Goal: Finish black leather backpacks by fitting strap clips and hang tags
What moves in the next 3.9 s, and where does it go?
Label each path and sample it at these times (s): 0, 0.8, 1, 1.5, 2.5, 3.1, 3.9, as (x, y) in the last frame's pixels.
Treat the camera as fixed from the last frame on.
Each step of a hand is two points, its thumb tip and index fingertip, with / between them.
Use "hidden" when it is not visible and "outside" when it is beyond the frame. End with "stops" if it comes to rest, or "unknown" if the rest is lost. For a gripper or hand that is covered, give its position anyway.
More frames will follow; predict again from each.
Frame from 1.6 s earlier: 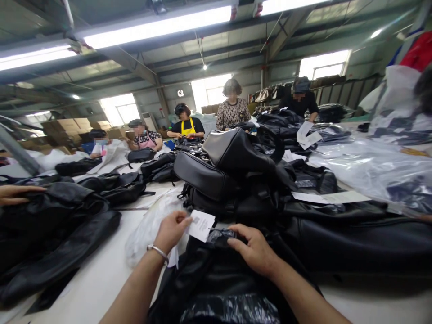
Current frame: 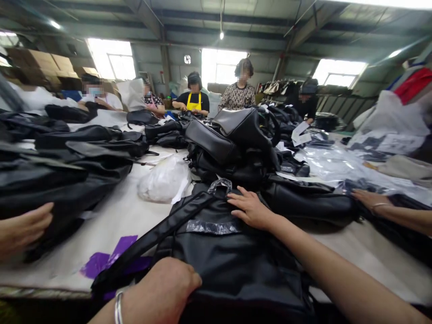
black leather backpack: (226, 257) (211, 258) (209, 261) (188, 267) (196, 274) (203, 248) (196, 255)
left hand: (186, 304)/(197, 304) (128, 277)/(130, 259) (124, 256)/(120, 256) (191, 154)/(190, 159) (203, 158)/(202, 163) (196, 157)/(200, 161) (216, 172)/(207, 179)
right hand: (233, 211)/(227, 201) (219, 275)/(205, 257) (219, 272)/(206, 255) (201, 231)/(197, 217) (180, 205)/(180, 206) (183, 207)/(183, 210) (181, 208)/(182, 203)

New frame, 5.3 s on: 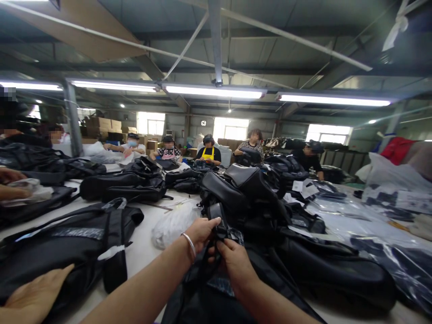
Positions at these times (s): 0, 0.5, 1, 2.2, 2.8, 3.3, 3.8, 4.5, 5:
black leather backpack: (223, 295) (219, 295) (224, 297) (219, 321) (230, 315) outside outside (238, 304) (232, 294)
right hand: (216, 239)/(213, 243) (212, 249)/(212, 258) (217, 236)/(214, 240) (201, 254)/(200, 247) (214, 275)/(208, 269) (211, 291)/(206, 259) (201, 292)/(193, 278) (210, 302)/(194, 292) (186, 249)/(188, 248)

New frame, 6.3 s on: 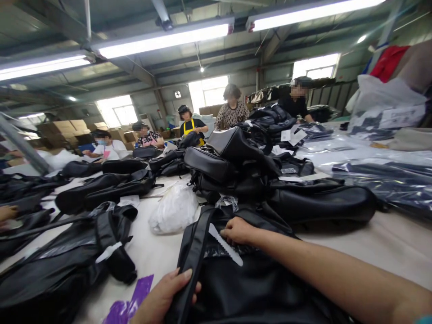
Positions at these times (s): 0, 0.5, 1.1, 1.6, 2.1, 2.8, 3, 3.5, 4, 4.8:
black leather backpack: (243, 274) (235, 284) (245, 282) (241, 279) (235, 274) (233, 276) (233, 272) (234, 272) (228, 277) (227, 276)
white serrated strap tie: (225, 245) (220, 238) (209, 289) (206, 297) (197, 291) (200, 287) (193, 286) (179, 279) stops
left hand: (195, 271)/(192, 279) (182, 269)/(180, 278) (185, 261)/(184, 272) (192, 280)/(193, 293) (189, 283)/(194, 278) (185, 290)/(190, 290) (186, 290)/(192, 288) (185, 290)/(191, 288) (186, 291)/(194, 287) (184, 293)/(193, 297)
right hand: (222, 234)/(225, 241) (214, 240)/(214, 240) (196, 290)/(194, 298) (185, 274)/(188, 295) (188, 271)/(189, 290) (199, 285)/(201, 284) (203, 283)/(198, 278) (189, 290)/(189, 294) (185, 283)/(174, 275) (175, 277)/(181, 285)

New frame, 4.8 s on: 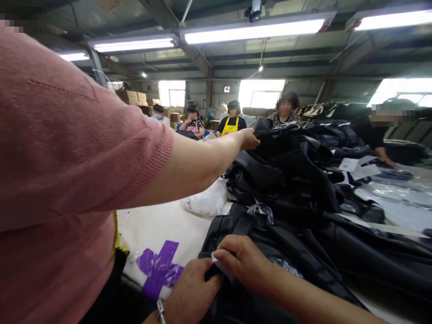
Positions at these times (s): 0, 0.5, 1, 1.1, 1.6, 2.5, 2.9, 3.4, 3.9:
black leather backpack: (273, 283) (269, 286) (268, 289) (267, 290) (266, 288) (266, 294) (263, 295) (269, 298) (272, 296)
left hand: (223, 274)/(229, 283) (222, 279)/(226, 287) (224, 275)/(227, 280) (224, 265)/(224, 277) (214, 245)/(208, 267) (229, 263)/(220, 280) (227, 257)/(221, 273) (233, 265)/(228, 273) (232, 280)/(233, 276)
right hand: (216, 255)/(219, 265) (211, 249)/(211, 254) (226, 258)/(214, 257) (225, 261)/(216, 262) (226, 256)/(224, 265) (255, 260)/(246, 259) (236, 275)/(235, 273) (237, 268)/(239, 276) (236, 271)/(236, 276)

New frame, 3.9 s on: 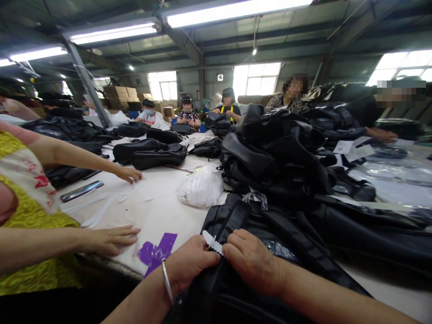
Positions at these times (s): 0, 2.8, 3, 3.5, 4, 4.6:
black leather backpack: (267, 274) (257, 252) stops
white serrated strap tie: (213, 243) (237, 192) (263, 202) (312, 259) (308, 254) (300, 251)
left hand: (223, 264)/(224, 260) (240, 190)/(235, 192) (266, 201)/(259, 201) (321, 235)/(306, 234) (316, 239)/(308, 253) (306, 237)/(307, 255)
right hand: (226, 256)/(227, 260) (279, 255)/(280, 262) (300, 249)/(295, 248) (329, 238)/(321, 247) (326, 244)/(304, 241) (314, 240)/(297, 241)

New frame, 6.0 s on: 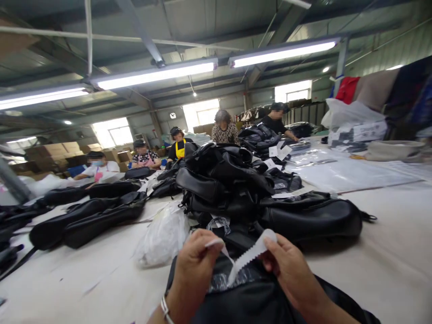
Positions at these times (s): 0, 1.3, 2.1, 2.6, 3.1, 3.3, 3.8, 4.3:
black leather backpack: (240, 293) (251, 297) (249, 283) (243, 260) (237, 279) (238, 297) (237, 298) (235, 275)
white serrated strap tie: (250, 255) (387, 320) (275, 212) (248, 212) (245, 229) (260, 248) (301, 275) (261, 251)
left hand: (219, 241)/(222, 249) (259, 273)/(265, 273) (225, 201)/(238, 204) (217, 188)/(232, 186) (187, 178)/(199, 171) (177, 172)/(188, 166) (163, 183)/(171, 176) (190, 205)/(195, 199)
right hand: (264, 238)/(263, 247) (343, 311)/(341, 296) (264, 218)/(260, 222) (240, 221)/(235, 220) (238, 241)/(231, 233) (256, 269)/(247, 259) (277, 257)/(269, 276) (260, 274)/(250, 268)

